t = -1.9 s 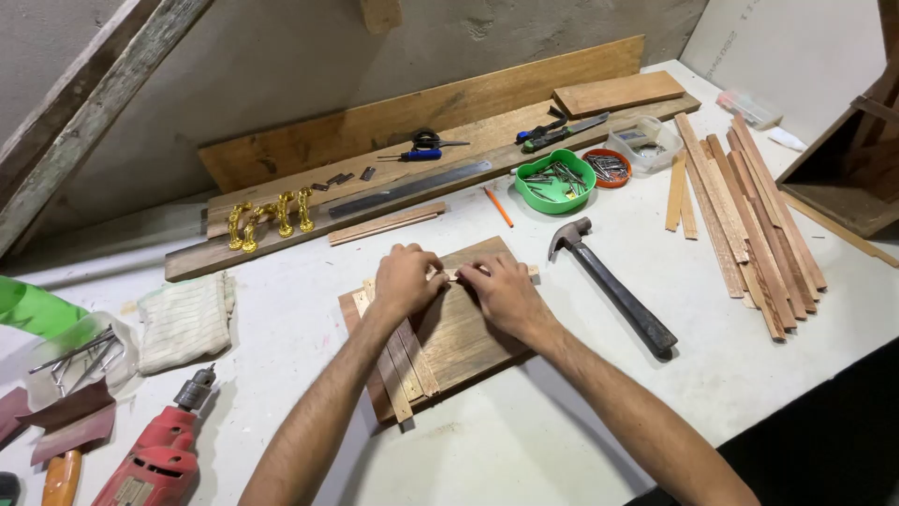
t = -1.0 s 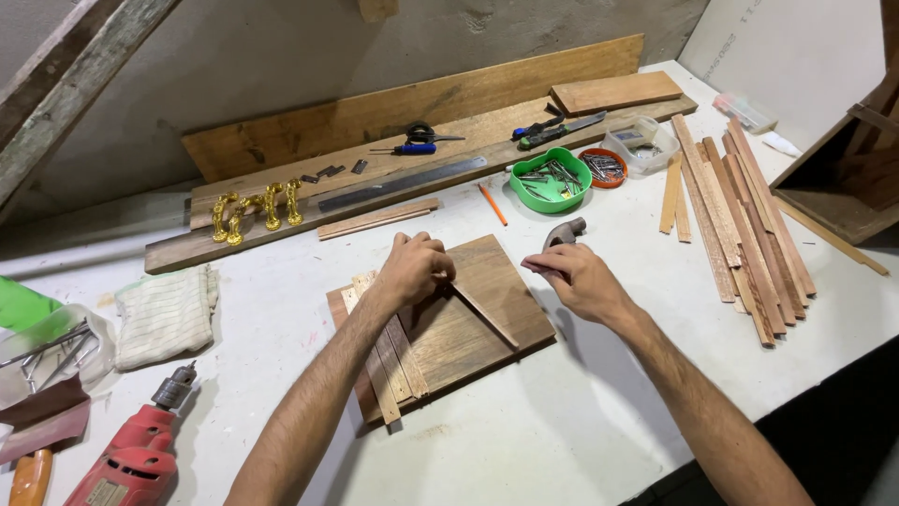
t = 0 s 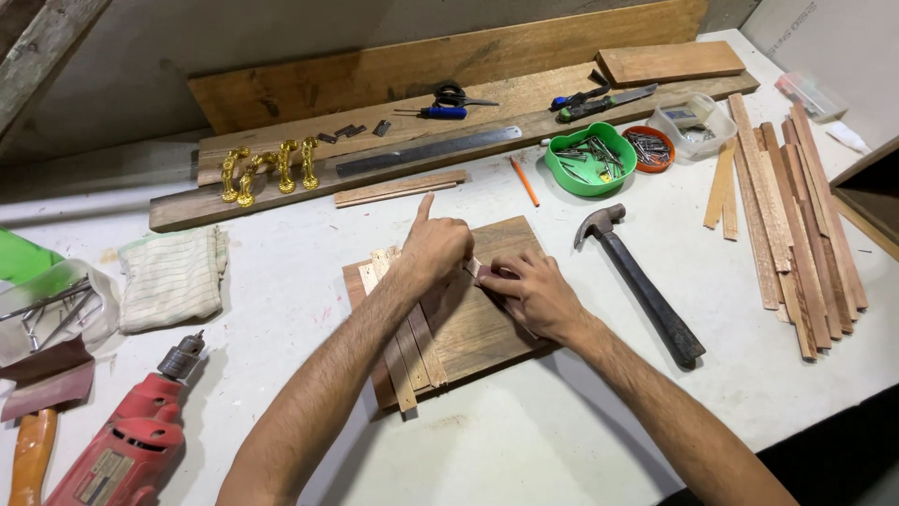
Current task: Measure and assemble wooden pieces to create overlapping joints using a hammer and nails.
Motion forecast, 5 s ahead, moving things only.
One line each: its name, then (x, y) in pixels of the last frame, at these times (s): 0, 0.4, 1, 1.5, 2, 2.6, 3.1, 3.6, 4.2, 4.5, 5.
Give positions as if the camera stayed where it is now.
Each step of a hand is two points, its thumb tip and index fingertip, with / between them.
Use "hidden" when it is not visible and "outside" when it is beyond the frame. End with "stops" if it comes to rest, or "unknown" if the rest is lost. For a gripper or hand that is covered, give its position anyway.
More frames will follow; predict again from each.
thin wooden strip: (482, 278) (504, 297) (497, 290) (494, 278) (492, 295) (493, 301) (484, 285) (444, 284) (410, 288) (407, 281) (427, 260)
thin wooden strip: (423, 332) (423, 332) (423, 332) (423, 332) (423, 332) (423, 332) (423, 332) (423, 332) (423, 332) (423, 332) (408, 321)
folded maroon sandpaper: (494, 281) (531, 316) (517, 305) (501, 266) (504, 271) (498, 230) (538, 230) (556, 236) stops
left hand: (457, 257)/(461, 262) (488, 286)/(461, 258) (483, 278)/(460, 246) (482, 272)/(457, 247) (491, 295)/(470, 232) (490, 304)/(465, 239) (485, 288)/(473, 285) (433, 276)/(429, 274) (395, 313)/(366, 290) (387, 305)/(362, 279) (414, 321)/(390, 287)
right hand: (504, 297)/(482, 279) (544, 341)/(521, 328) (526, 325)/(511, 315) (513, 277)/(498, 266) (514, 290)/(498, 275) (494, 233)/(489, 223) (551, 252)/(539, 228) (454, 303)/(447, 267) (435, 292)/(424, 278) (426, 301)/(423, 273) (445, 272)/(442, 253)

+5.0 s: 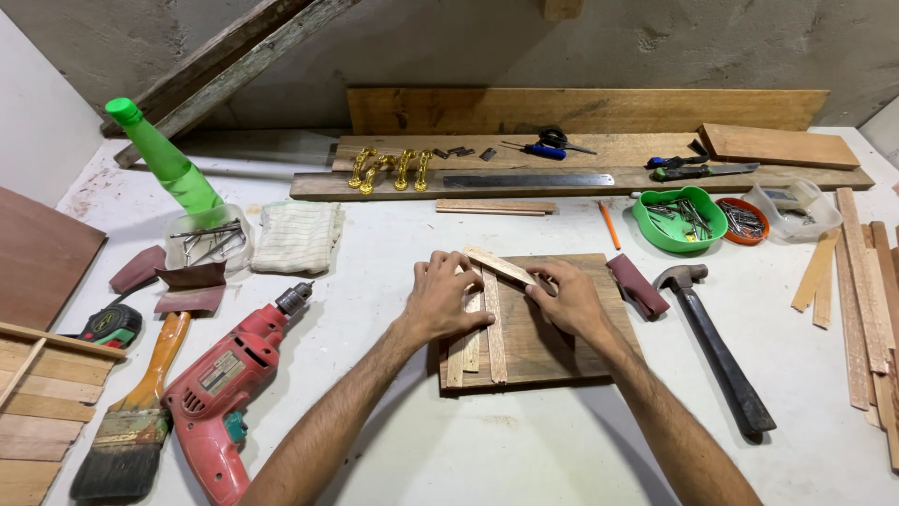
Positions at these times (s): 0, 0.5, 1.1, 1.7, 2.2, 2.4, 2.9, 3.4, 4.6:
thin wooden strip: (514, 274) (568, 308) (572, 316) (584, 305) (580, 317) stops
thin wooden strip: (493, 318) (554, 319) (568, 320) (568, 320) (568, 320) (571, 318) (570, 319) (570, 317) (561, 313)
left hand: (493, 324)/(477, 290) (550, 323)/(540, 308) (545, 320)/(544, 303) (568, 341)/(564, 288) (570, 336)/(559, 302) (568, 333)/(565, 299) (571, 335)/(570, 305) (575, 336)/(570, 307) (599, 264)/(597, 249)
right hand: (529, 288)/(529, 271) (576, 324)/(578, 303) (580, 329)/(582, 305) (594, 326)/(600, 317) (575, 337)/(583, 311) (572, 338)/(578, 320) (575, 338)/(580, 312) (575, 336)/(581, 316) (639, 240)/(642, 230)

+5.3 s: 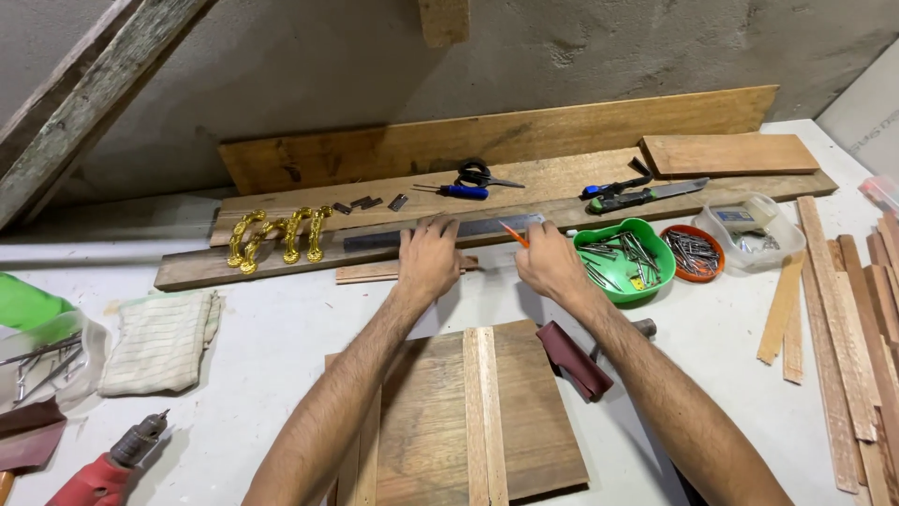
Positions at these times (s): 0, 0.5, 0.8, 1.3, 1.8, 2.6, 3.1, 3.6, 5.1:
thin wooden strip: (368, 450) (368, 450) (368, 450) (368, 450) (382, 434) (444, 425) stops
thin wooden strip: (347, 471) (347, 471) (347, 471) (347, 471) (363, 465) (432, 448) (431, 442) stops
orange pencil: (517, 236) (483, 246) (475, 243) (504, 286) (512, 373) (501, 385) (501, 378) (503, 381) (480, 328)
steel ruler: (452, 232) (450, 235) (448, 237) (449, 248) (474, 301) (462, 313) (462, 311) (461, 312) (447, 323)
left hand: (458, 252)/(454, 221) (440, 251)/(444, 231) (423, 249)/(439, 229) (391, 315)/(383, 289) (402, 419)/(374, 386) (441, 397)/(415, 341) (441, 417)/(433, 329) (442, 411)/(432, 332) (493, 446)/(457, 381)
right hand: (525, 249)/(534, 237) (509, 242)/(491, 213) (499, 244)/(494, 233) (498, 295)/(526, 303) (483, 417)/(501, 399) (470, 425)/(491, 401) (473, 423)/(493, 405) (472, 425)/(491, 408) (486, 334)/(468, 327)

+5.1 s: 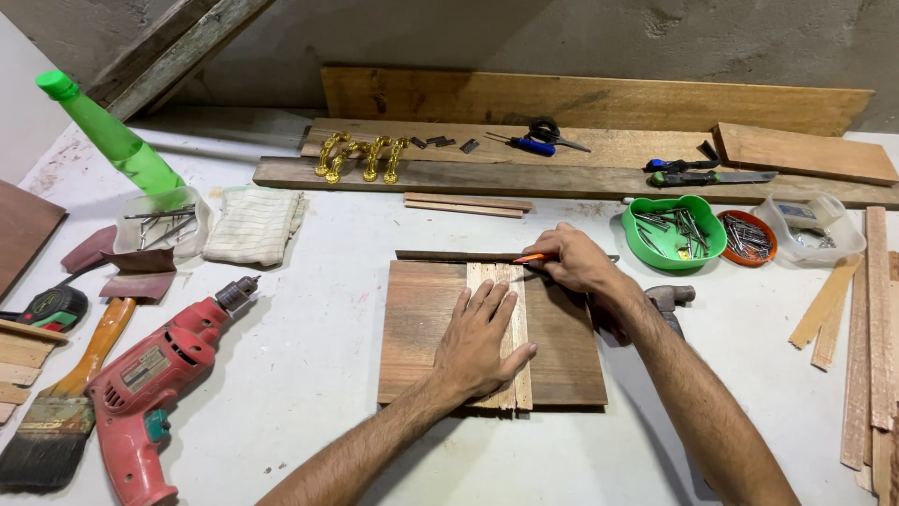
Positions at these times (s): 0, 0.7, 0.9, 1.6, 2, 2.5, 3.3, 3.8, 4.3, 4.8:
orange pencil: (532, 259) (531, 263) (531, 263) (574, 258) (619, 288) (613, 304) (552, 325) (551, 327) (550, 334) (550, 336)
steel ruler: (499, 257) (499, 259) (499, 259) (537, 241) (566, 273) (562, 288) (517, 334) (516, 333) (522, 337) (525, 337)
left hand: (531, 348)/(508, 293) (530, 349)/(507, 297) (531, 349)/(508, 297) (531, 346)/(515, 314) (535, 350)/(520, 310) (514, 323)/(504, 303) (468, 346)/(469, 326) (469, 344)/(470, 327) (476, 345)/(473, 333) (504, 356)/(504, 342)
right hand: (537, 265)/(522, 256) (543, 268)/(523, 255) (549, 268)/(522, 255) (577, 264)/(560, 234) (604, 295)/(597, 274) (593, 324)/(593, 290) (547, 351)/(539, 326) stops

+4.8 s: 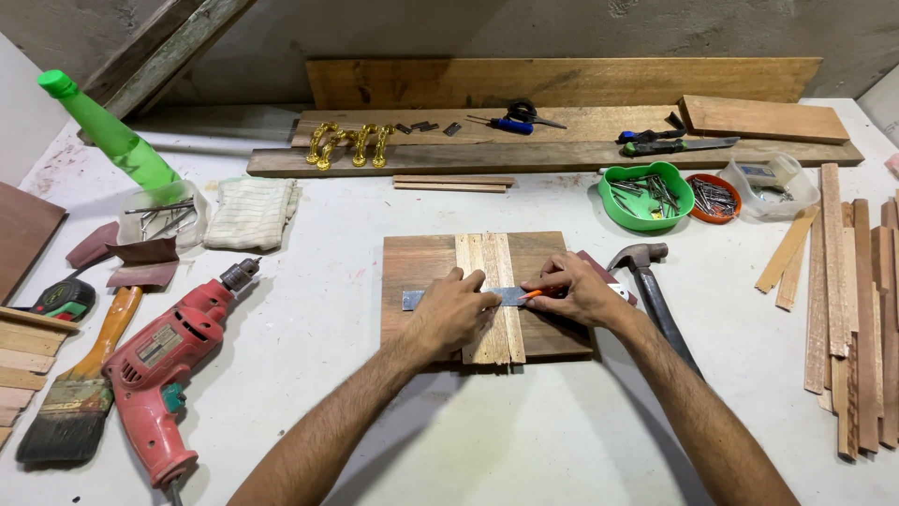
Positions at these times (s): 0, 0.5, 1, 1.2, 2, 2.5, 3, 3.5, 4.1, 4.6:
orange pencil: (537, 294) (515, 272) (471, 282) (491, 281) (499, 279) (517, 285) (536, 288) (574, 253) (551, 258) (535, 232)
steel ruler: (514, 297) (513, 296) (512, 297) (511, 297) (513, 301) (513, 300) (517, 298) (540, 247) (540, 251) (530, 230)
left hand: (496, 315)/(495, 303) (518, 340)/(503, 295) (517, 339)/(477, 318) (517, 337)/(491, 298) (522, 339)/(498, 296) (520, 340)/(497, 295) (515, 345)/(498, 297) (465, 291)/(456, 264) (472, 299)/(459, 272) (473, 270)/(467, 244)
right hand: (532, 308)/(524, 290) (521, 280)/(513, 262) (489, 292)/(467, 282) (504, 289)/(490, 279) (512, 285)/(505, 277) (529, 287)/(517, 282) (538, 319)/(538, 287) (569, 263)/(571, 259) (557, 276)/(561, 266) (538, 245)/(542, 239)

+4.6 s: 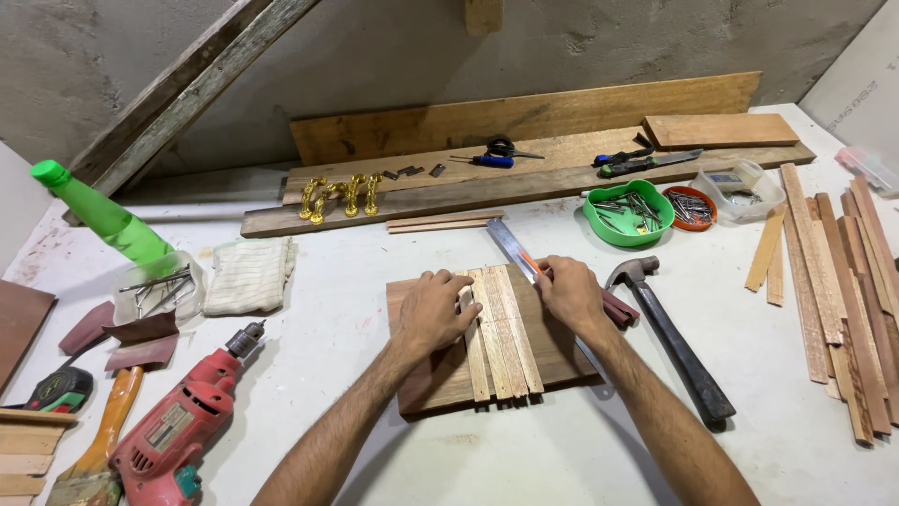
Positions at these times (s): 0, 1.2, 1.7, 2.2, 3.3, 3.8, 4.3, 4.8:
thin wooden strip: (490, 333) (490, 333) (490, 333) (490, 333) (493, 312) (504, 314) (450, 315) (441, 313)
thin wooden strip: (473, 335) (472, 336) (472, 336) (472, 336) (438, 307) (437, 310) (451, 309) (449, 309)
orange pencil: (531, 263) (556, 236) stops
steel ruler: (525, 261) (526, 265) (481, 186) (474, 189) stops
left hand: (478, 309)/(468, 283) (481, 249)/(489, 241) (437, 197)/(431, 182) (439, 210)/(434, 193) (427, 327)/(418, 319) stops
right hand: (537, 276)/(539, 269) (541, 287)/(545, 259) (500, 190)/(496, 172) (500, 202)/(498, 186) (487, 352)/(492, 340) (509, 346)/(523, 315) (457, 348)/(465, 325) (450, 344)/(455, 319)

